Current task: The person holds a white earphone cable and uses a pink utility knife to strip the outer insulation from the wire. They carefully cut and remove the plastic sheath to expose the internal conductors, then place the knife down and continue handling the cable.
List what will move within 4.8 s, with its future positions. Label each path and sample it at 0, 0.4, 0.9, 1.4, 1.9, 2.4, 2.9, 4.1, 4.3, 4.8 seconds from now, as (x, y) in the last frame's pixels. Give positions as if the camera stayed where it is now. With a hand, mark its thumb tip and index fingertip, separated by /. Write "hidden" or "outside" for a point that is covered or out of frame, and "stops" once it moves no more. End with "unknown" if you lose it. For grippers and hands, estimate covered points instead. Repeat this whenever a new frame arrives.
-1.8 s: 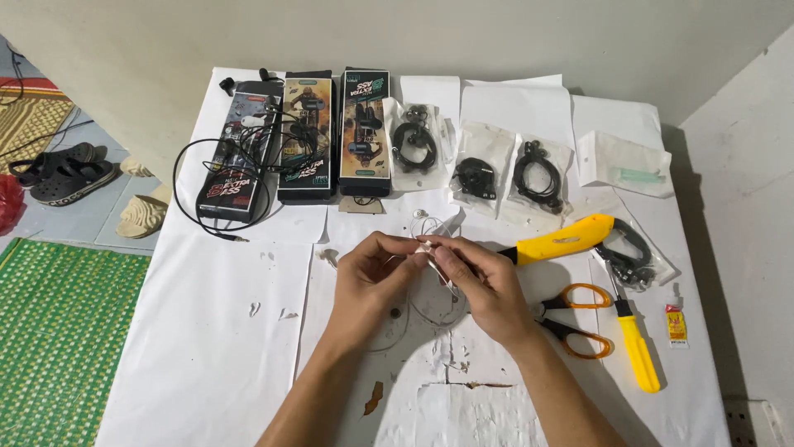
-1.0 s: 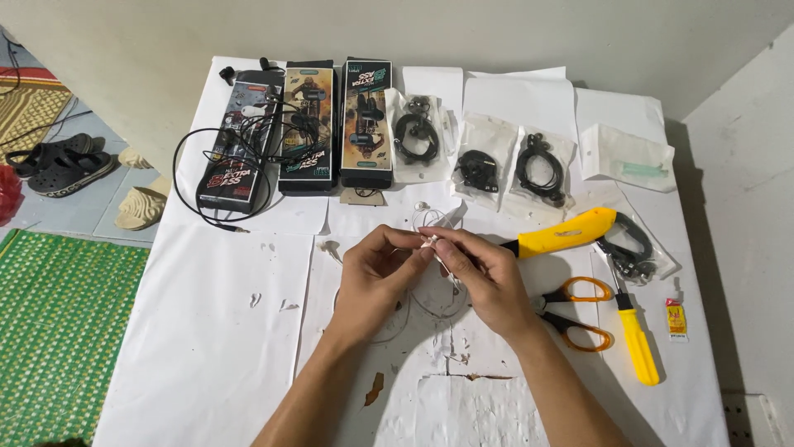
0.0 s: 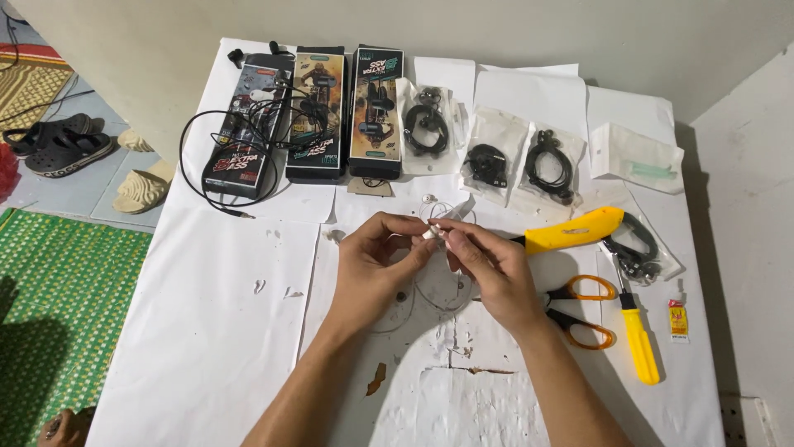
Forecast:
left hand: (438, 249)/(425, 233) (439, 245)/(423, 237) (436, 246)/(427, 233) (439, 249)/(433, 232) (441, 243)/(436, 225) (436, 238)/(432, 224) (431, 235)/(431, 224) stops

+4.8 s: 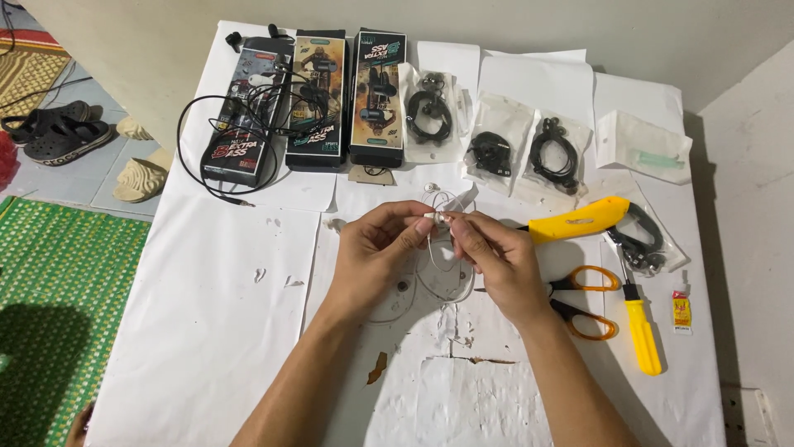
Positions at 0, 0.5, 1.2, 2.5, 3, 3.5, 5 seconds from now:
left hand: (432, 223)/(431, 209) (436, 228)/(435, 213) (431, 223)/(431, 211) (442, 233)/(432, 211) (442, 236)/(433, 220) (433, 229)/(421, 210) (439, 227)/(441, 211)

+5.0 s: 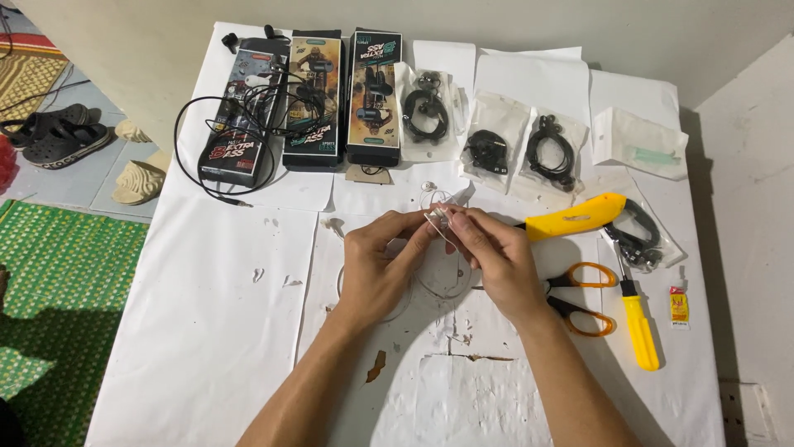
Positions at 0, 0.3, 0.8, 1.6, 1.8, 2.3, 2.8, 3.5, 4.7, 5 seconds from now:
pink utility knife: (458, 232) (455, 229) (458, 244) (450, 225) (448, 224) stops
left hand: (435, 226)/(437, 210) (433, 222)/(435, 217) (427, 219)/(421, 210) (437, 229)/(435, 218) (426, 225)/(425, 211) (434, 225)/(438, 221) (438, 224)/(441, 223) (432, 228)/(426, 210) (425, 218)/(422, 205) (426, 217)/(424, 203)
right hand: (460, 215)/(435, 219) (461, 218)/(444, 205) (452, 224)/(439, 209) (444, 228)/(436, 199) stops

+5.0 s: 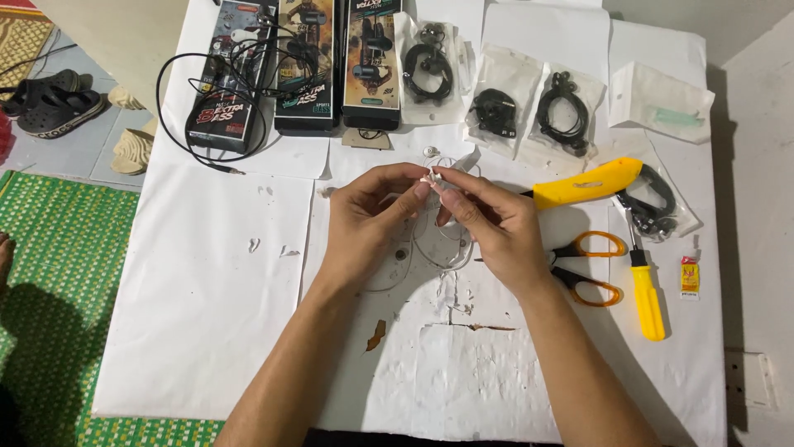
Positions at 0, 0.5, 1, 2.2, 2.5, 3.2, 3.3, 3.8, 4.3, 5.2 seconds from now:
white wired earphones: (422, 225) (420, 225) (423, 224) (426, 231) (432, 246) (410, 249) (412, 247) (410, 244) (409, 253) (413, 257)
pink utility knife: (447, 190) (445, 189) (446, 187) (448, 190) (463, 179) (459, 200) (456, 199) (446, 199) (440, 210) (442, 216)
left hand: (429, 187)/(426, 171) (430, 188)/(424, 172) (434, 191)/(422, 174) (444, 204)/(432, 178) (442, 209)/(440, 168) outside/(432, 408) outside/(434, 413) outside/(426, 425) (412, 442)/(420, 411) outside/(427, 432)
right hand: (446, 194)/(436, 168) (445, 193)/(434, 168) (450, 189)/(440, 168) (448, 191)/(435, 172) (449, 183)/(445, 185) (430, 198)/(466, 230) (431, 200)/(452, 228) (421, 204)/(435, 225) (416, 216)/(427, 230) (418, 225)/(437, 243)

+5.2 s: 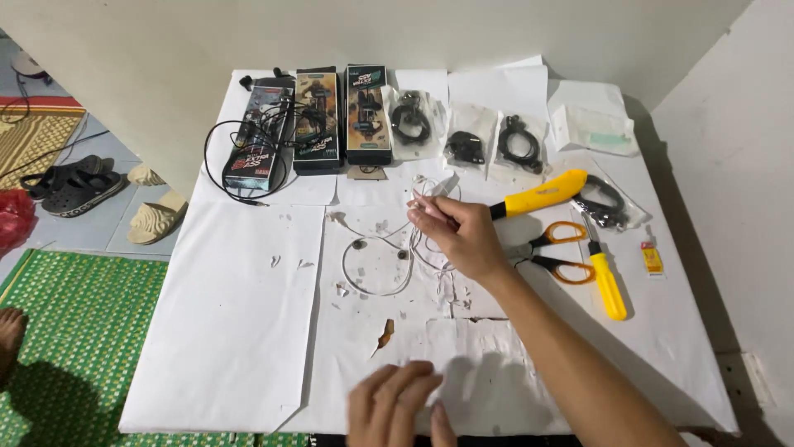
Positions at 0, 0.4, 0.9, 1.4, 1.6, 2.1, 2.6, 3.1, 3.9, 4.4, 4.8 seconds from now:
pink utility knife: (432, 209) (437, 211) (433, 213) (441, 212) (443, 206) (452, 204) (458, 205) (455, 201) (459, 200) stops
small dark gray earbud cap: (403, 255) (403, 255) (403, 255) (402, 204) (410, 187) (408, 190) (414, 192) (418, 196) stops
left hand: (436, 399)/(439, 373) (394, 341)/(382, 323) (392, 264)/(393, 254) (402, 209)/(396, 198) (412, 193)/(405, 180) (415, 197)/(413, 183) (407, 194)/(416, 187) (413, 200)/(418, 192) (412, 195)/(419, 187) (415, 196)/(417, 195) (420, 201)/(418, 194)
right hand: (414, 217)/(430, 233) (416, 213)/(457, 233) (419, 216)/(425, 222) (420, 213)/(416, 199) (419, 206)/(423, 210) (429, 207)/(425, 188) (433, 207)/(434, 200) (428, 202)/(430, 197) (432, 200)/(432, 195) stops

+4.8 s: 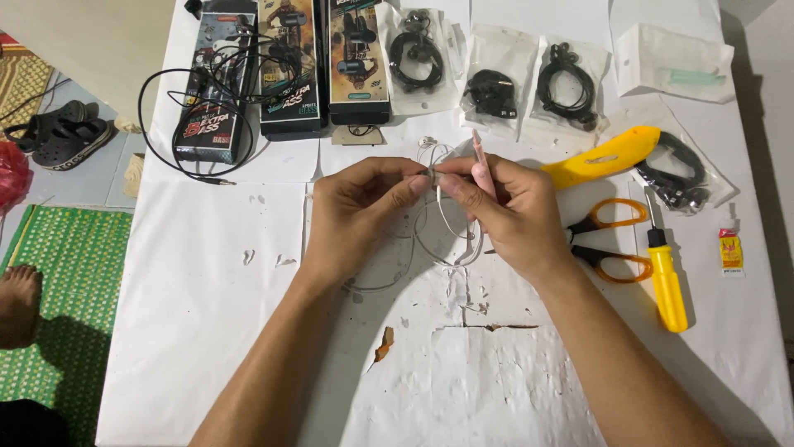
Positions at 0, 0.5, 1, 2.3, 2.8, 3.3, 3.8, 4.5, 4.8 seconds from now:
pink utility knife: (483, 175) (482, 175) (486, 194) (442, 182) (443, 179) (436, 184) (448, 178) (432, 187) (475, 181)
left hand: (425, 182)/(423, 169) (435, 188)/(435, 159) (433, 196)/(419, 173) (423, 186)/(418, 160) (421, 184)/(410, 167) (421, 182)/(410, 164) (419, 182)/(411, 166) (418, 179)/(410, 163) (428, 190)/(417, 171)
right hand: (447, 175)/(441, 165) (444, 174)/(441, 164) (480, 159)/(445, 156) (443, 178)/(424, 160) (444, 177)/(425, 164) (436, 183)/(418, 166) (448, 173)/(429, 170) (437, 189)/(419, 179) (445, 186)/(447, 160)

